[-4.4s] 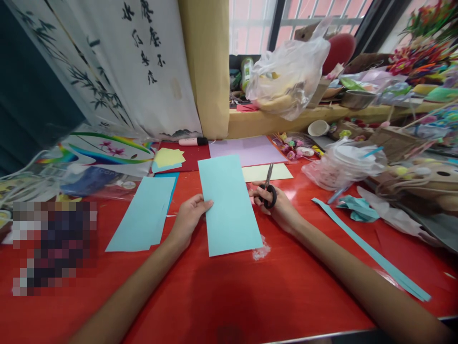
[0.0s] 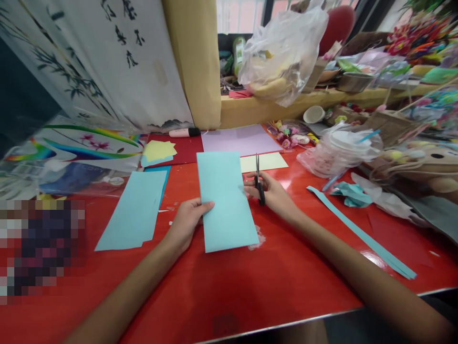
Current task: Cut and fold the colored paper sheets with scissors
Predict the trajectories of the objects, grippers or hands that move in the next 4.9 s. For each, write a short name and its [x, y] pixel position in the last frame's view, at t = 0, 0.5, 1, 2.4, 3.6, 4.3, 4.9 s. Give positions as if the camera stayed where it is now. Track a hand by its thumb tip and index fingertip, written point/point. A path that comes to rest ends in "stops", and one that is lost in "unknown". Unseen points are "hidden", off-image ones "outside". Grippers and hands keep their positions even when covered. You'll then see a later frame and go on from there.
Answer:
light blue paper sheets: [225, 202] [194, 175] [172, 165] [169, 156] [168, 158] [175, 160] [178, 162]
black-handled scissors: [259, 183] [256, 187] [251, 193] [245, 210] stops
left hand: [216, 202]/[219, 202] [190, 185]/[191, 183] [173, 178]/[171, 177] [176, 179]/[178, 180] [174, 180]/[177, 181] [181, 182]/[182, 184] [183, 183]/[185, 182]
right hand: [246, 189]/[249, 179] [242, 188]/[241, 185] [240, 200]/[238, 190] [232, 223]/[232, 218] [229, 218]/[238, 224] [228, 215]/[242, 226] [233, 219]/[245, 225]

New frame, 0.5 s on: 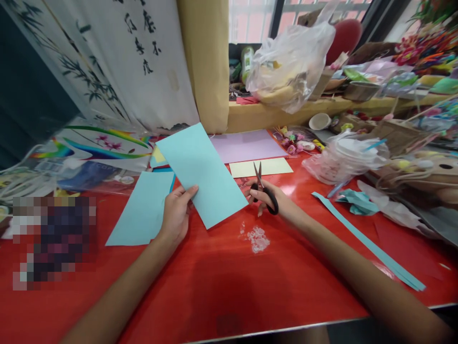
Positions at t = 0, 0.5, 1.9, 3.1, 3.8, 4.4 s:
light blue paper sheets: [203, 177] [183, 166] [181, 158] [180, 160] [186, 162] [189, 164]
black-handled scissors: [262, 190] [257, 196] [251, 213] stops
left hand: [199, 186]/[199, 184] [183, 179]/[181, 177] [186, 179]/[188, 181] [185, 181]/[187, 182] [191, 183]/[192, 184] [193, 184]/[194, 183]
right hand: [249, 191]/[247, 188] [246, 202]/[244, 193] [238, 224]/[238, 220] [235, 220]/[244, 226] [235, 217]/[247, 228] [239, 221]/[251, 227]

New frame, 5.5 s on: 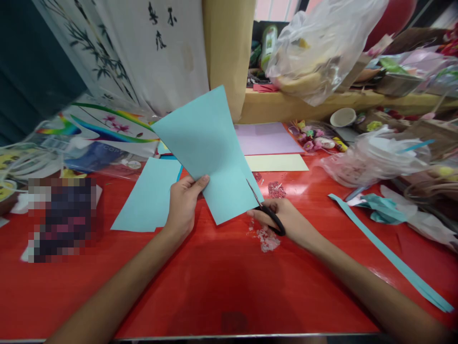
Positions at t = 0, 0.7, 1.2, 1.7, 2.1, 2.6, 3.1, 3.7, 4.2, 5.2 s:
light blue paper sheets: [210, 158] [214, 161] [219, 164] [222, 167] [224, 169] [226, 171] [230, 176] [232, 178] [237, 182] [225, 179]
black-handled scissors: [263, 207] [263, 206] [264, 205] [265, 205] [265, 205] [266, 204] [266, 202] [266, 202] [268, 201] [274, 197]
left hand: [209, 176]/[211, 177] [212, 179]/[214, 181] [215, 181]/[217, 182] [217, 183]/[219, 184] [219, 183]/[221, 185] [222, 184]/[224, 184] [224, 186]/[227, 185] [226, 188]/[229, 186] [229, 190]/[232, 189] [220, 184]/[221, 185]
right hand: [247, 215]/[263, 224] [247, 215]/[265, 225] [248, 212]/[264, 224] [249, 210]/[264, 223] [249, 212]/[263, 222] [249, 210]/[257, 218] [250, 207]/[255, 216] [252, 206]/[253, 214] [252, 206]/[256, 215] [268, 200]/[267, 207]

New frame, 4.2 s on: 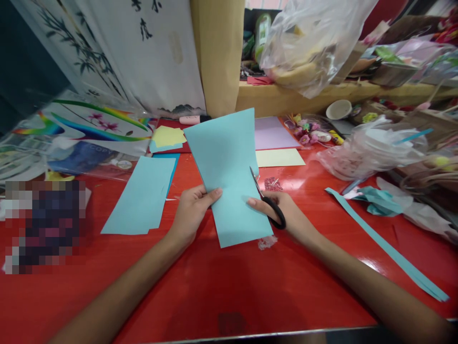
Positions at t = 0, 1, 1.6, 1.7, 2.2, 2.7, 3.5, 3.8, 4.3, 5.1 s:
light blue paper sheets: [231, 180] [219, 177] [246, 205] [245, 204] [241, 210] [215, 183] [223, 190] [229, 194] stops
black-handled scissors: [263, 198] [269, 194] [282, 182] [279, 183] [273, 189] [271, 199] [265, 208] [264, 203] stops
left hand: [223, 188]/[227, 187] [214, 182]/[215, 183] [236, 204]/[240, 201] [235, 204]/[238, 201] [240, 208]/[242, 200] [219, 187]/[216, 177] [224, 191]/[223, 184] [231, 197]/[229, 190] [234, 199]/[232, 195] [235, 200]/[234, 197]
right hand: [247, 204]/[252, 212] [263, 197]/[263, 204] [261, 193]/[258, 175] [261, 194]/[257, 177] [256, 197]/[256, 182] [263, 196]/[257, 213] [257, 217]/[263, 228] [252, 215]/[263, 221] [251, 212]/[254, 220] [246, 211]/[252, 215]

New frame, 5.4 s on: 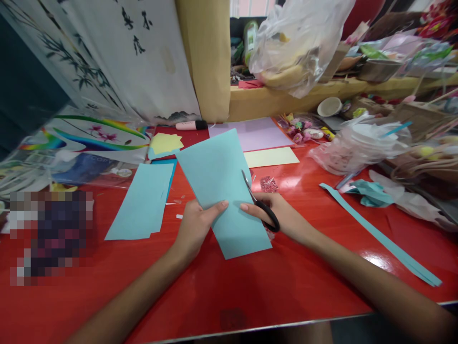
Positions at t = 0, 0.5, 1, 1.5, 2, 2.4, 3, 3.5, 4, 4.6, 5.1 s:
light blue paper sheets: [225, 195] [226, 196] [229, 198] [232, 203] [235, 207] [236, 209] [240, 218] [242, 222] [247, 230] [246, 233] [208, 192]
black-handled scissors: [256, 202] [257, 202] [257, 200] [258, 198] [260, 197] [261, 196] [261, 196] [264, 194] [264, 193] [278, 181] [273, 180]
left hand: [229, 200]/[228, 198] [229, 201]/[228, 195] [231, 203]/[230, 199] [235, 206]/[232, 199] [238, 208]/[236, 200] [239, 211]/[237, 203] [243, 215]/[241, 207] [247, 218]/[244, 209] [250, 221]/[248, 214] [248, 221]/[246, 216] [213, 192]/[212, 188]
right hand: [241, 210]/[250, 217] [240, 209]/[250, 216] [240, 209]/[248, 215] [243, 207]/[257, 215] [244, 204]/[253, 212] [245, 202]/[256, 213] [246, 203]/[255, 211] [247, 199]/[261, 208] [248, 196]/[257, 203] [263, 177]/[268, 190] [276, 182]/[280, 175]

